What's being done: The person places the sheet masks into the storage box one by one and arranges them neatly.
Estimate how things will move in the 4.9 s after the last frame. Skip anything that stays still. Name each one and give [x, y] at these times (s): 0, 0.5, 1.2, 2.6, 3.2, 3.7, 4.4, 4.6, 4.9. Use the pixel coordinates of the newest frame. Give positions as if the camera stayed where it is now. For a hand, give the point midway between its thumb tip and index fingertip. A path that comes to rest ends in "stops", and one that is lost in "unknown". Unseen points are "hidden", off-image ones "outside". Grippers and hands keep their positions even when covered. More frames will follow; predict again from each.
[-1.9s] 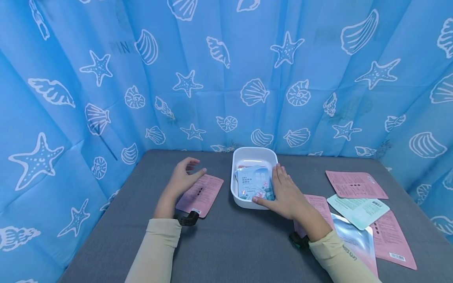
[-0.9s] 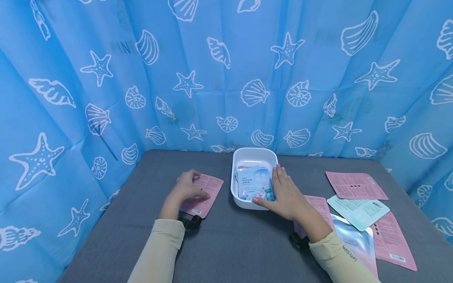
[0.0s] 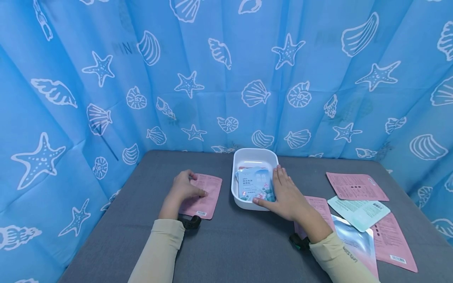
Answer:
pink sheet mask packet: [201, 196] [199, 189] [202, 178] [216, 170] [234, 175] [256, 178] stops
left hand: [205, 186] [205, 182] [207, 171] [219, 164] [226, 165] [228, 165] [235, 170] [239, 173] [241, 175]

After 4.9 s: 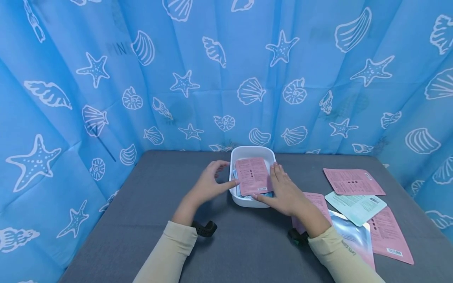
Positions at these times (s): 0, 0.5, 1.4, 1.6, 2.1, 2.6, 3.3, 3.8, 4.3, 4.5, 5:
pink sheet mask packet: [314, 209] [314, 209] [314, 209] [314, 209] [314, 209] [301, 215] [303, 215] stops
left hand: [238, 173] [250, 176] stops
right hand: [267, 180] [269, 182] [310, 194] [318, 196] [321, 204] [318, 205] [316, 205] [313, 207] [316, 209] [314, 210] [312, 206]

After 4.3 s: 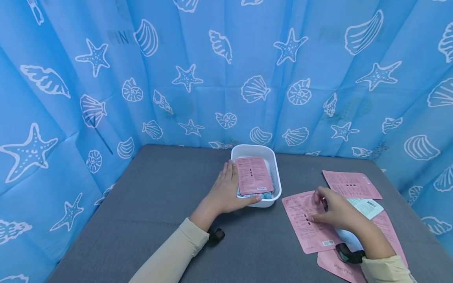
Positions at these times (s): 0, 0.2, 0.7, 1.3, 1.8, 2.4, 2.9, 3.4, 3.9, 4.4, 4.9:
pink sheet mask packet: [310, 221] [310, 220] [310, 220] [319, 188] [290, 170] [272, 174] [255, 178] stops
right hand: [315, 211] [314, 212] [312, 208] [326, 177] [300, 159] [281, 163] [277, 169] [287, 169] [322, 177] [377, 180] [399, 192]

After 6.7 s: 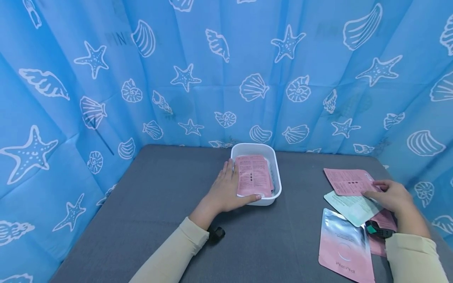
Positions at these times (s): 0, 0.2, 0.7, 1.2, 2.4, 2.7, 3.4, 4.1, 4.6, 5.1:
pink sheet mask packet: [352, 182] [352, 182] [352, 184] [353, 184] [355, 176] [353, 169] [326, 160] [283, 162] [265, 174] [256, 176]
right hand: [376, 188] [372, 186] [372, 186] [378, 187] [383, 172] [379, 163] [348, 151] [301, 150] [281, 159] [274, 164]

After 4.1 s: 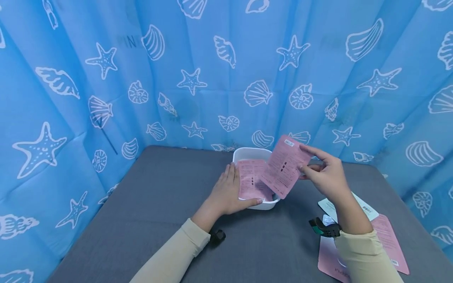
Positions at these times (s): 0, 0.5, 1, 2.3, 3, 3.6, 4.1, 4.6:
pink sheet mask packet: [285, 166] [267, 177] [258, 179] [253, 180] stops
right hand: [304, 155] [284, 163] [276, 169] [294, 179] [332, 187] [370, 187] [377, 198] [369, 210]

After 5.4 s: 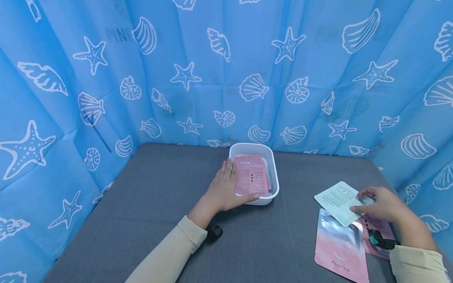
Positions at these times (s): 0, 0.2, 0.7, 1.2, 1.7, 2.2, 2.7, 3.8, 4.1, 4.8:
mint green sheet mask packet: [343, 203] [342, 203] [341, 198] [335, 189] [318, 176] [292, 171] [276, 172] [252, 177] stops
right hand: [360, 204] [359, 204] [353, 197] [348, 185] [334, 174] [306, 167] [288, 161] [280, 164] [288, 168] [328, 195]

